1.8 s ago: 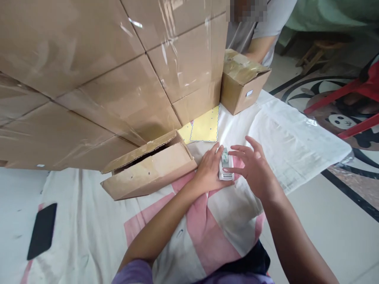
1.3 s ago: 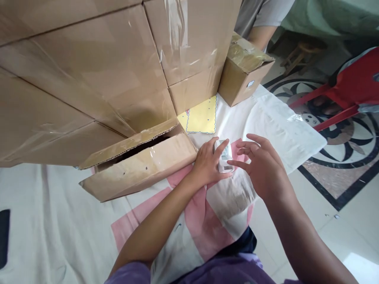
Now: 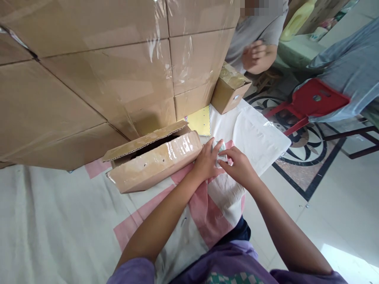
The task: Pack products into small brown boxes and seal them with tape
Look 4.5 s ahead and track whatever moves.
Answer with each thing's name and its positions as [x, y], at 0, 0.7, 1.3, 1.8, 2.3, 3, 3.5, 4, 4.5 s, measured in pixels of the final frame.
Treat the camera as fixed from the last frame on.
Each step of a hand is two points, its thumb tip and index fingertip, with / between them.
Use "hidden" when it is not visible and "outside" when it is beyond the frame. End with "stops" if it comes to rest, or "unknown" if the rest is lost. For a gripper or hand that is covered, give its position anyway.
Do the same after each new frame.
small brown box with taped flaps: [154, 159] [154, 159] [154, 159] [154, 159] [154, 159] [154, 159] [154, 159] [159, 155] [166, 148]
small white label sticker: [229, 165] [227, 170] [225, 171] hidden hidden [227, 175] [206, 174] [176, 150] hidden
left hand: [223, 168]/[222, 141] [227, 170]/[221, 139] [227, 169]/[224, 143] [226, 169]/[224, 144] [224, 170]/[224, 143] [232, 165]/[226, 175] [212, 165]/[205, 180] [136, 161]/[146, 164] [151, 160]/[154, 149]
right hand: [220, 159]/[218, 156] [230, 173]/[226, 174] [227, 174]/[223, 179] [227, 176]/[222, 179] [228, 179]/[225, 185] [227, 180]/[225, 177] [207, 174]/[205, 179] [172, 155]/[177, 160] [173, 147]/[178, 147]

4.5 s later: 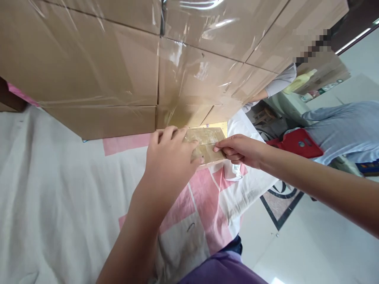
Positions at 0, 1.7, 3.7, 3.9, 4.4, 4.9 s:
small brown box with taped flaps: [200, 148] [196, 149] [174, 161] [178, 161] [176, 161] [174, 167]
small white label sticker: hidden hidden [254, 153] [243, 152] [234, 163] [229, 158]
left hand: [198, 155]/[197, 146] [202, 175]/[205, 144] [156, 171]/[174, 149] [162, 175]/[178, 150] [163, 178]/[175, 148] unknown
right hand: [214, 149]/[220, 150] [255, 154]/[260, 157] [263, 157]/[247, 152] [250, 160]/[239, 152] [238, 168]/[229, 161] [229, 160]/[229, 158]

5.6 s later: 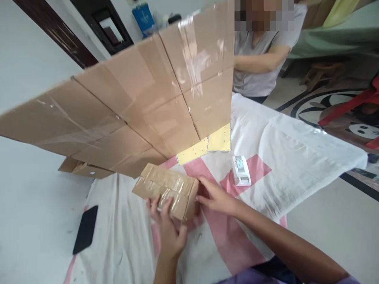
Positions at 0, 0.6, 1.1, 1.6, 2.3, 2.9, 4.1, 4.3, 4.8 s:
small brown box with taped flaps: [167, 192] [167, 192] [169, 191] [170, 191] [169, 189] [177, 181] [249, 101] stops
small white label sticker: hidden hidden [196, 201] [194, 202] [191, 205] hidden [260, 111] stops
left hand: [178, 215]/[166, 198] [196, 203]/[171, 201] [196, 204]/[174, 200] [194, 207]/[170, 202] [188, 207]/[169, 198] [197, 205]/[178, 195] [192, 158]/[194, 159] [112, 194]/[115, 195] [103, 166]/[82, 175]
right hand: [195, 197]/[190, 179] [196, 199]/[196, 189] [199, 193]/[198, 188] [197, 207]/[195, 185] [193, 198]/[193, 183] [204, 200]/[206, 178] [265, 121]/[265, 125] [246, 120]/[249, 127] [95, 186]/[88, 180]

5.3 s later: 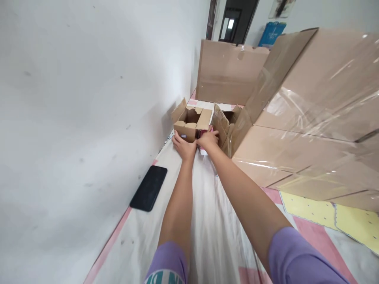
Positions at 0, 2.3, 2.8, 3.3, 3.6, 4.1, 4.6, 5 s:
small brown box with notched flaps: [191, 125] outside outside outside outside outside outside outside
pink and white soft product packet: [204, 142] hidden hidden outside outside outside outside outside
left hand: [195, 140]/[175, 131] outside/[269, 271] outside outside outside/[281, 283] outside outside outside

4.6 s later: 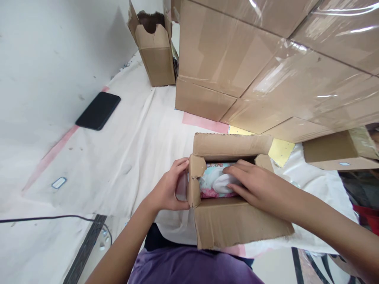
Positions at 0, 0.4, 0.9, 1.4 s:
small brown box with notched flaps: [236, 189] [234, 189] [231, 194] [228, 195]

